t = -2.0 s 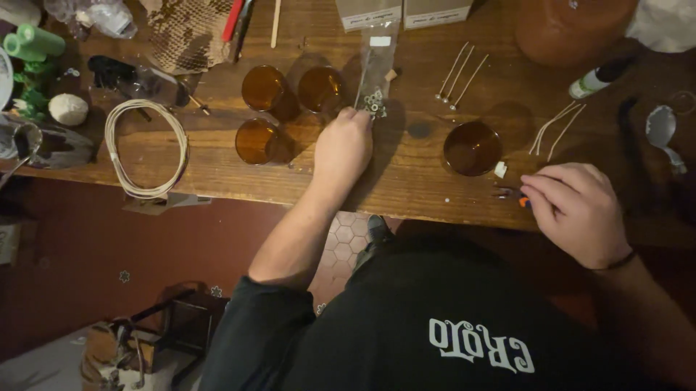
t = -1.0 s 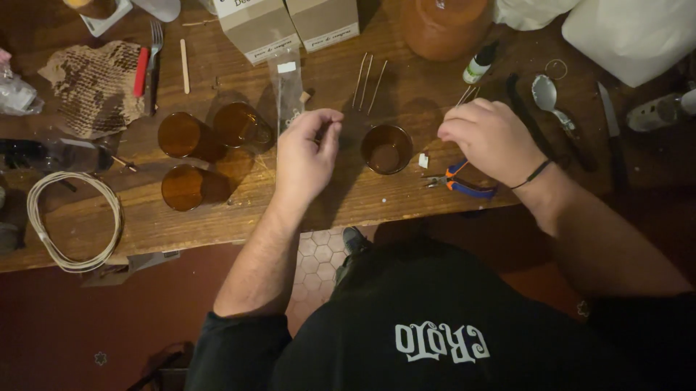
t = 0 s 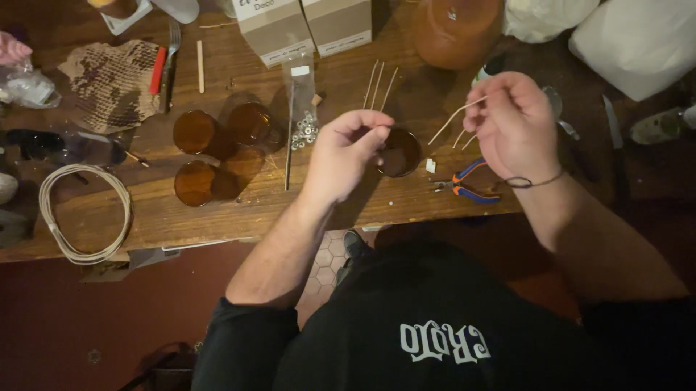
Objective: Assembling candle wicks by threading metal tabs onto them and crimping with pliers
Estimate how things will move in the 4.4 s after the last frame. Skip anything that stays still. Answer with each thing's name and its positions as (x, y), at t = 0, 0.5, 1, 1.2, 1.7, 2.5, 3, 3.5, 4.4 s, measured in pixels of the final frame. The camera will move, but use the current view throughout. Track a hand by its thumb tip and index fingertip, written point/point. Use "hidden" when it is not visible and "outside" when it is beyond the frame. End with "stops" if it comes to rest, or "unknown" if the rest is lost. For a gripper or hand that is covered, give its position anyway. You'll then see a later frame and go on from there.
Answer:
blue and orange pliers: (460, 186) (460, 186) (460, 186) (460, 186) (460, 186) (460, 186) (460, 186) (460, 186) (441, 158)
cut length of wick: (455, 115) (447, 112) (420, 134) (404, 149) (396, 121) (423, 139) (426, 139) (393, 120) (400, 108)
small metal wick tab: (388, 127) (397, 129) (395, 128) (396, 129) (400, 145) (406, 175) (411, 183) (387, 167) (395, 155)
left hand: (385, 130)/(389, 123) (394, 130)/(396, 123) (390, 127)/(398, 118) (391, 127)/(402, 117) (397, 145)/(411, 129) (413, 186)/(428, 171) (419, 192)/(436, 167) (393, 170)/(404, 152) (402, 161)/(412, 134)
right hand: (487, 92)/(487, 96) (496, 104)/(496, 106) (444, 142)/(450, 151) (410, 168)/(412, 174) (399, 170)/(405, 159) (434, 100)/(432, 111) (429, 103)/(433, 117) (479, 201)/(477, 175) (453, 167)/(428, 149)

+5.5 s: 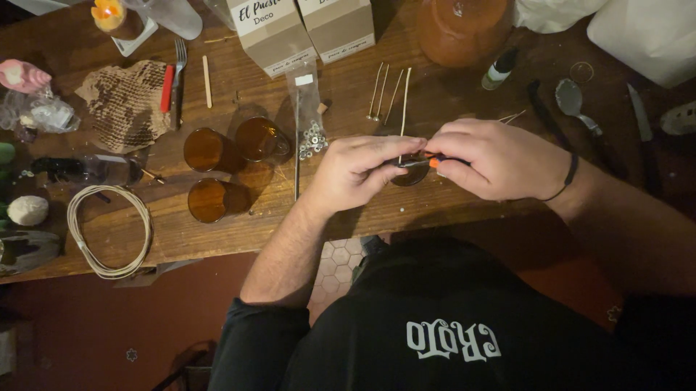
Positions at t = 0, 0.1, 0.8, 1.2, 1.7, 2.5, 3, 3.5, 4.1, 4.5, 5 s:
blue and orange pliers: (434, 161) (433, 161) (432, 165) (499, 171) (499, 171) (499, 171) (499, 171) (499, 171) (499, 171) (507, 173) (511, 170)
cut length of wick: (403, 115) (405, 115) (403, 120) (427, 130) (507, 208) (470, 197) (367, 94) (367, 82) (374, 76) stops
small metal wick tab: (400, 164) (398, 164) (397, 164) hidden hidden hidden (356, 120) (361, 111) (367, 113) stops
left hand: (409, 170)/(419, 145) (410, 168)/(420, 145) (408, 168)/(418, 144) (418, 189)/(430, 177) (503, 253)/(518, 250) (456, 249)/(477, 250) (363, 225)/(375, 211) (352, 228)/(367, 225) (354, 224)/(364, 219) (327, 164)/(325, 158) (336, 155)/(330, 150)
right hand: (435, 164)/(431, 160) (434, 164)/(433, 161) (431, 173)/(432, 156) (502, 180)/(498, 151) (515, 185)/(506, 183) (481, 150)/(477, 157) (380, 56)/(377, 67) (376, 53)/(378, 64) (505, 117)/(505, 119) (532, 172)/(523, 169) (539, 182)/(532, 175)

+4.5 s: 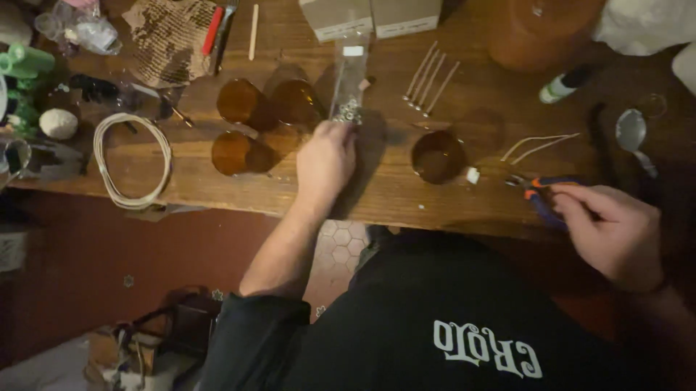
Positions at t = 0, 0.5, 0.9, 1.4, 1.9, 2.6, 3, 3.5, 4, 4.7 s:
cut length of wick: (543, 146) (543, 146) (525, 140) (499, 132) (454, 107) (452, 99) (451, 94) (459, 87) (466, 83) (470, 84)
left hand: (353, 139)/(352, 133) (364, 132)/(359, 126) (369, 124)/(366, 122) (452, 84)/(474, 84) (433, 72)/(426, 79) (426, 61)/(418, 70) (416, 56)/(409, 65) (428, 60)/(425, 71) stops
right hand: (563, 194)/(554, 189) (567, 206)/(562, 197) (531, 153)/(535, 156) (494, 118)/(488, 129) (436, 86)/(431, 99) (468, 128)/(464, 143) (480, 138)/(475, 156) (479, 94)/(487, 91) (489, 100)/(499, 83) (503, 94)/(511, 92)

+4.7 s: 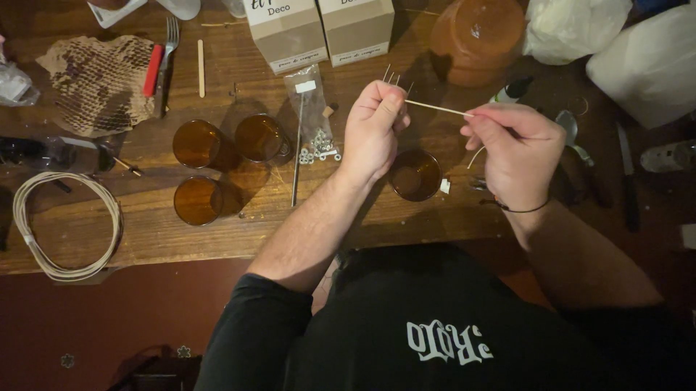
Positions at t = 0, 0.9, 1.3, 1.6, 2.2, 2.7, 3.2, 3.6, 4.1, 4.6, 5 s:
cut length of wick: (437, 108) (451, 121) (474, 101) (477, 98) (458, 103) (432, 113) stops
small metal wick tab: hidden (403, 107) (411, 102) (411, 98) (410, 90) (415, 90) stops
left hand: (395, 89)/(397, 99) (378, 82)/(415, 69) (409, 104)/(420, 98) (408, 99)/(413, 95) (401, 98)/(411, 80) (406, 101)/(416, 82) (407, 103)/(419, 84) (407, 106)/(417, 82) (407, 107)/(418, 81) (409, 107)/(420, 81) (414, 106)/(418, 80)
right hand: (471, 115)/(479, 113) (467, 126)/(470, 125) (503, 106)/(502, 104) (513, 100)/(512, 99) (478, 111)/(478, 109) (441, 126)/(444, 128) (443, 126)/(445, 130) (442, 129)/(440, 129) (439, 129)/(440, 130) (441, 129)/(445, 127) (443, 129)/(449, 131)

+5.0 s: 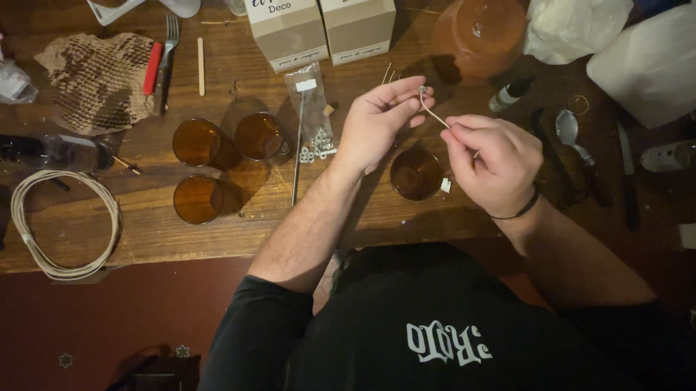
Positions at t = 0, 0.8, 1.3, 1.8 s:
cut length of wick: (434, 115) (434, 118) (427, 87) (454, 102)
small metal wick tab: (422, 89) (420, 93) (425, 112) (431, 132)
left hand: (416, 104)/(420, 78) (422, 102)/(421, 83) (430, 117)/(435, 99) (437, 145)/(451, 120)
right hand: (446, 126)/(452, 129) (445, 133)/(450, 145) (460, 106)/(455, 99) (479, 64)/(474, 70)

